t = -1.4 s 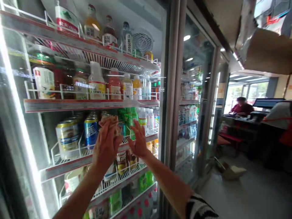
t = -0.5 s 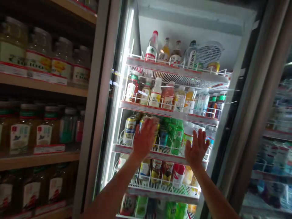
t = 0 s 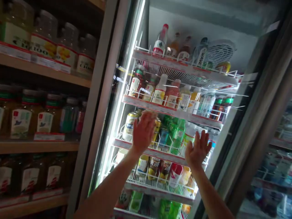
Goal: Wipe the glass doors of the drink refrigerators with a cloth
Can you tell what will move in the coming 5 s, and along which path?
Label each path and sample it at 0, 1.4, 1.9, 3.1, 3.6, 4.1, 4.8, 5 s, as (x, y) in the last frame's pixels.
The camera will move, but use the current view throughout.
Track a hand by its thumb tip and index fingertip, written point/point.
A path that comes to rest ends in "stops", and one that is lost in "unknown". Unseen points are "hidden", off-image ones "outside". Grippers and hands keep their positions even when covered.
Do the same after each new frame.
beige wiping cloth: (149, 117) (136, 121) (131, 125) (138, 132) (150, 132) (129, 113) (146, 118) (135, 112)
left hand: (156, 130)/(159, 119) (147, 133)/(146, 124) (134, 136)/(135, 127) (137, 145)/(140, 136) (147, 140)/(152, 131) (138, 126)/(140, 116) (145, 127)/(150, 119) (139, 126)/(142, 116)
right hand: (190, 141)/(197, 131) (190, 142)/(197, 132) (189, 143)/(197, 133) (162, 147)/(164, 136) stops

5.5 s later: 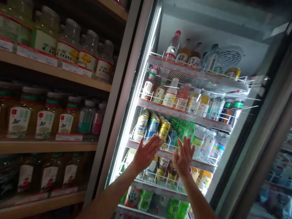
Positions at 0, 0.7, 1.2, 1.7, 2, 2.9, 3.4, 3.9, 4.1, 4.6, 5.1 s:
beige wiping cloth: (158, 140) (139, 121) (164, 121) (165, 117) (165, 103) (169, 108) (163, 99) (144, 92) (159, 124) (144, 105) (142, 104)
left hand: (151, 146)/(158, 138) (145, 135)/(148, 125) (163, 132)/(169, 123) (159, 120)/(166, 112) (162, 114)/(168, 106) (160, 108)/(170, 103) (158, 109)/(166, 102) (148, 111)/(153, 102) (151, 126)/(161, 122) (144, 121)/(151, 113) (144, 120)/(149, 109)
right hand: (176, 149)/(178, 139) (176, 150)/(178, 140) (177, 150)/(178, 140) (177, 150)/(179, 140) (186, 139)/(191, 129) (186, 139)/(191, 130) (186, 140)/(190, 130) (186, 140)/(191, 130) (186, 140)/(191, 130) (186, 140)/(190, 130) (186, 143)/(190, 133)

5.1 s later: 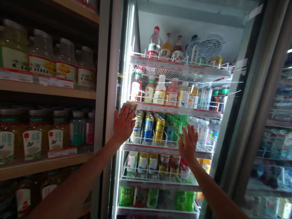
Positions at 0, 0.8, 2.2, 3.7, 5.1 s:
beige wiping cloth: (130, 107) (185, 116) (187, 137) (213, 150) (134, 159)
left hand: (136, 122)/(138, 111) (143, 137)/(136, 122) (147, 144)/(141, 131) (147, 149)/(142, 137) (123, 168)/(119, 154)
right hand: (181, 137)/(182, 127) (179, 130)/(178, 120) (190, 150)/(187, 140) (198, 159)/(201, 147) (142, 163)/(131, 156)

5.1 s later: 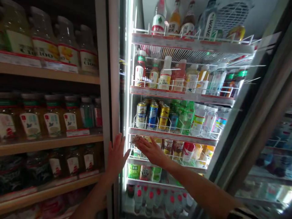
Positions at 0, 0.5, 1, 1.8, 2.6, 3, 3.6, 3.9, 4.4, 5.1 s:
beige wiping cloth: (137, 141) (129, 124) (152, 97) (142, 60) (251, 77) (263, 65) (189, 53) (183, 42) (134, 50) (221, 54)
left hand: (128, 147)/(124, 135) (121, 144)/(115, 133) (132, 126)/(126, 113) (126, 103)/(119, 86) (155, 91)/(148, 74) (148, 83)/(143, 68) (142, 74)/(136, 61) (141, 76)/(133, 61) (129, 74)/(122, 60) (141, 85)/(136, 69)
right hand: (145, 144)/(135, 138) (136, 136)/(125, 129) (151, 120)/(144, 109) (142, 85)/(133, 71) (227, 90)/(233, 75) (235, 77)/(240, 64) (197, 68)/(192, 56) (182, 62)/(178, 46) (143, 67)/(132, 54) (199, 72)/(201, 53)

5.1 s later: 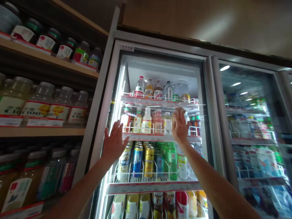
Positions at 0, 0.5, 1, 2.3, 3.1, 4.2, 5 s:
beige wiping cloth: (179, 113) (178, 130) (178, 137) (177, 197) (156, 194) (117, 181) (145, 192)
left hand: (127, 135)/(123, 123) (149, 142)/(144, 129) (153, 150)/(148, 136) (157, 205)/(156, 183) (136, 202)/(133, 182) (105, 208)/(103, 186) (125, 205)/(122, 184)
right hand: (170, 123)/(168, 112) (183, 140)/(178, 131) (185, 148)/(178, 139) (184, 199)/(173, 193) (166, 198)/(153, 191) (124, 196)/(112, 186) (152, 201)/(141, 190)

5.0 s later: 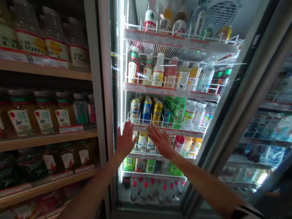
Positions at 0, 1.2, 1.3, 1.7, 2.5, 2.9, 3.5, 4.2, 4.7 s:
beige wiping cloth: (151, 130) (199, 120) (221, 121) (222, 111) (213, 95) (207, 90) (194, 83) (140, 91) (149, 71)
left hand: (135, 135)/(133, 123) (162, 127)/(161, 116) (161, 127)/(161, 115) (163, 123)/(161, 110) (163, 112)/(161, 99) (159, 106)/(157, 91) (151, 102)/(149, 87) (131, 101)/(126, 87) (128, 99)/(128, 86)
right hand: (156, 136)/(148, 129) (196, 131)/(196, 120) (202, 129)/(206, 118) (203, 122)/(207, 110) (203, 110)/(204, 97) (199, 107)/(199, 93) (185, 98)/(186, 83) (148, 101)/(142, 91) (143, 92)/(141, 82)

